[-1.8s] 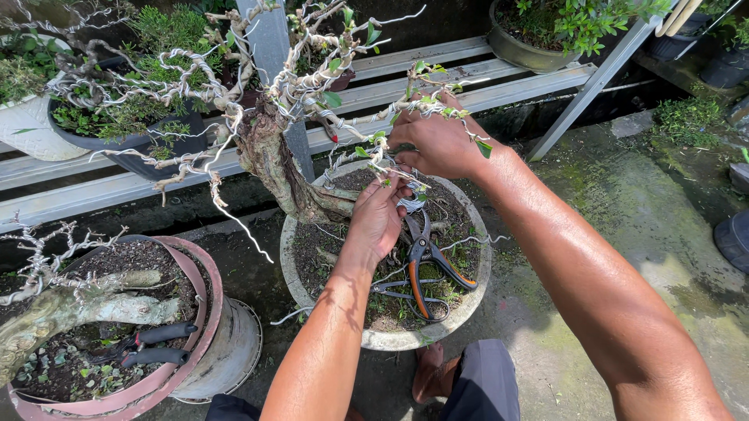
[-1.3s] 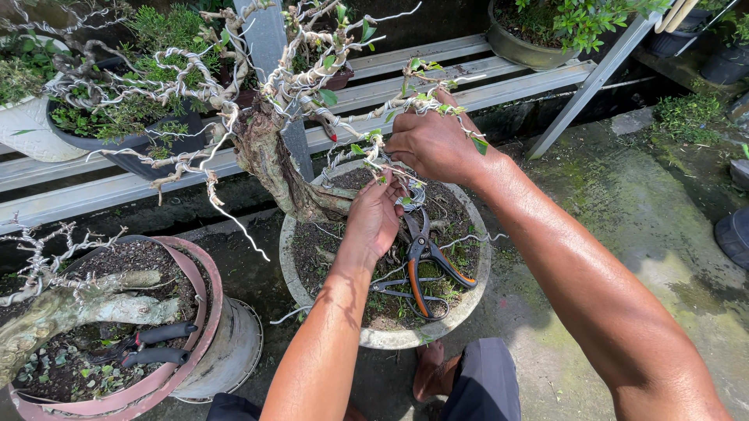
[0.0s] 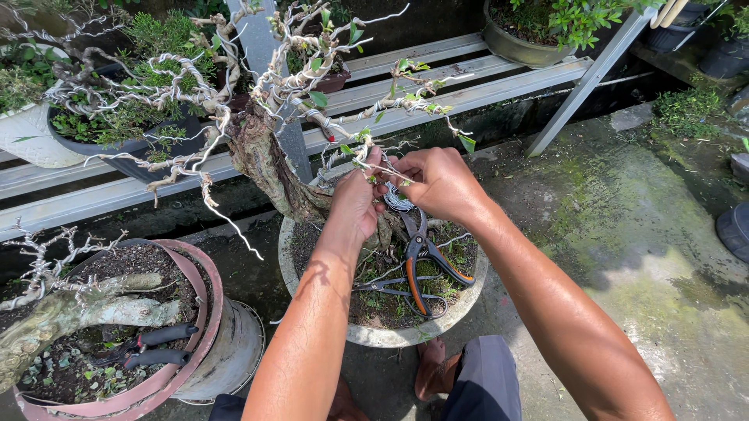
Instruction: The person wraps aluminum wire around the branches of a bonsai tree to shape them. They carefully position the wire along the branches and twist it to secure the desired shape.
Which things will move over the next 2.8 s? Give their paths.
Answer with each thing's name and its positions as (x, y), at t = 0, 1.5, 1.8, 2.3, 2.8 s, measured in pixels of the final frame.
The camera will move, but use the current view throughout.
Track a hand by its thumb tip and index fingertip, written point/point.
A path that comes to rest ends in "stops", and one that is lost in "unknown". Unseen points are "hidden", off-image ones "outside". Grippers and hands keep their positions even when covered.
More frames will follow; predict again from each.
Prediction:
aluminum wire strand: (389, 171) (385, 165) (390, 156) (387, 156) (381, 156)
left hand: (379, 146)/(393, 161) (382, 147)/(387, 162) (398, 155)/(399, 176) (404, 164)/(400, 172) (402, 162)/(405, 175)
right hand: (394, 181)/(392, 175) (399, 170)/(396, 175) (425, 149)/(422, 139) (490, 283)/(482, 275) (478, 374)/(475, 364)

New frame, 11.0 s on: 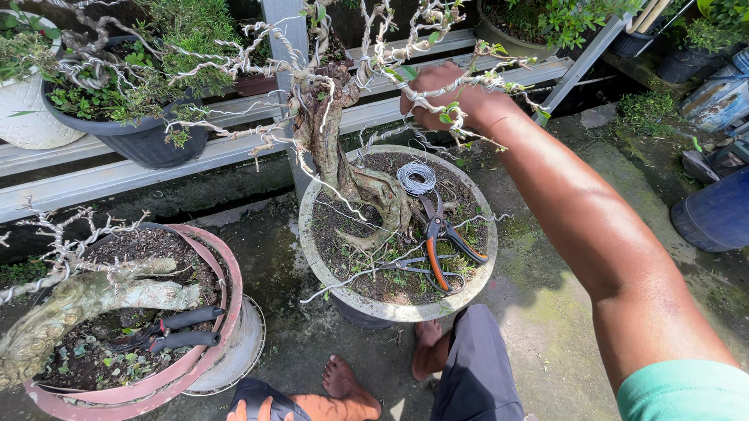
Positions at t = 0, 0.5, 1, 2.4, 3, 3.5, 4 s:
aluminum wire strand: (406, 129) (411, 128) (415, 129) (408, 131) (411, 136) (408, 140) (431, 131)
right hand: (428, 113)/(407, 114) (406, 107)/(411, 116) (420, 100)/(426, 99) (487, 358)/(488, 355) stops

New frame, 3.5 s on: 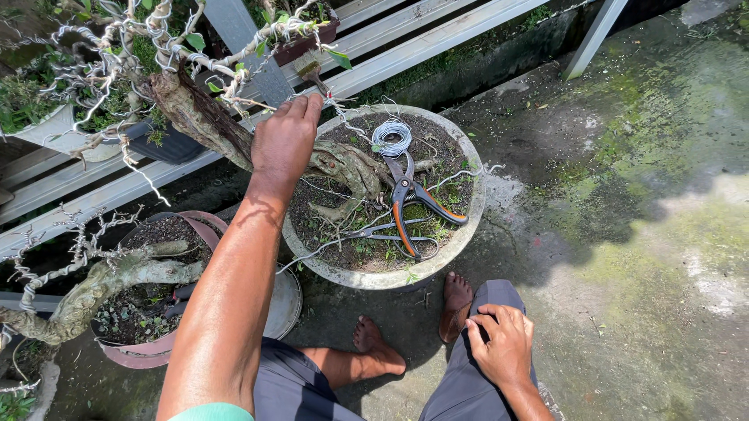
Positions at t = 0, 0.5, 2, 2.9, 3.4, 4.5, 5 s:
aluminum wire strand: (335, 106) (326, 96) (304, 104) (309, 105) (321, 100) stops
left hand: (309, 121)/(313, 98) (304, 152)/(291, 129) (284, 130)/(261, 169) (285, 130)/(259, 169) (285, 131)/(257, 169) (290, 130)/(261, 165) (293, 129)/(261, 164)
right hand: (470, 322)/(471, 322) (468, 322)/(469, 319) (300, 107)/(321, 96) (309, 115)/(321, 94) (334, 129)/(332, 93) (341, 111)/(337, 102) (343, 118)/(338, 104)

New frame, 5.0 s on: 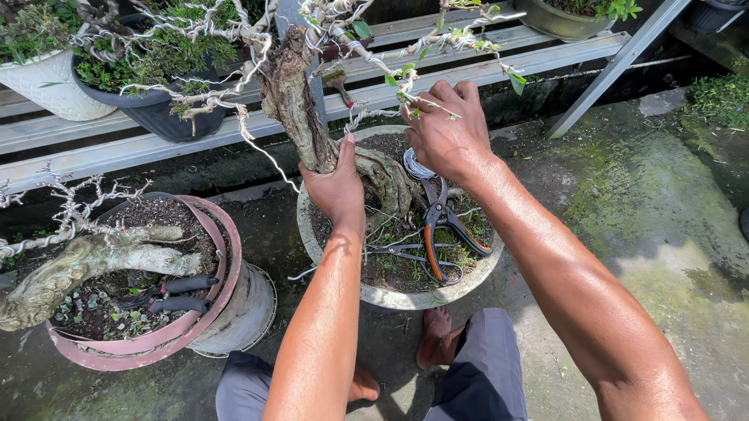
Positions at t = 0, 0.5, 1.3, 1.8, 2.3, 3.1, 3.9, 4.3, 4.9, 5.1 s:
left hand: (359, 133)/(304, 161) (353, 138)/(298, 165) (333, 182)/(293, 154) (289, 104)/(299, 104) (279, 96)/(294, 94) (275, 90)/(283, 100) (274, 100)/(288, 96) (292, 105)/(277, 92) (265, 234)/(262, 225) (263, 346)/(257, 340)
right hand: (410, 133)/(410, 119) (474, 155)/(487, 134) (463, 363)/(465, 357) (469, 355)/(471, 351) (471, 350)/(473, 349) (473, 349)/(474, 349) (475, 345)/(475, 348) (473, 347)/(473, 348) (465, 350)/(468, 349) (460, 355)/(464, 354)

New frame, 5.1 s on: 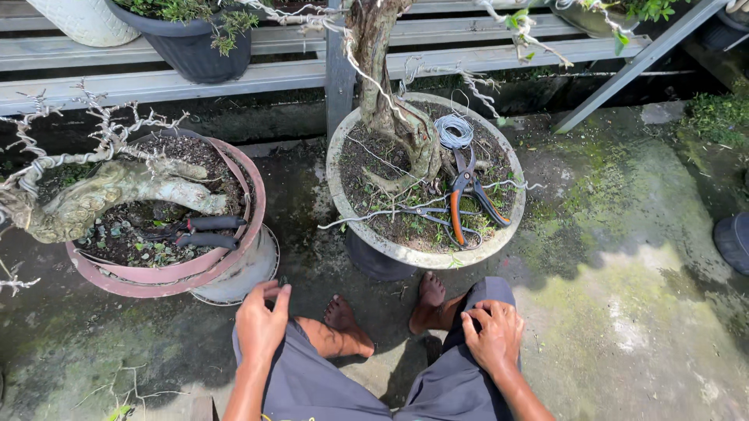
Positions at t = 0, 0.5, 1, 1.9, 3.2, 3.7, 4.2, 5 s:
left hand: (285, 288)/(277, 283) (311, 345)/(300, 330) (328, 368)/(315, 350) (328, 368)/(321, 353) (342, 23)/(334, 31) outside/(341, 35) (315, 12)/(327, 28) (271, 21)/outside
right hand: (465, 315)/(469, 315) (458, 328)/(463, 326) (450, 337)/(456, 335) (436, 337)/(441, 333) (451, 314)/(454, 313) stops

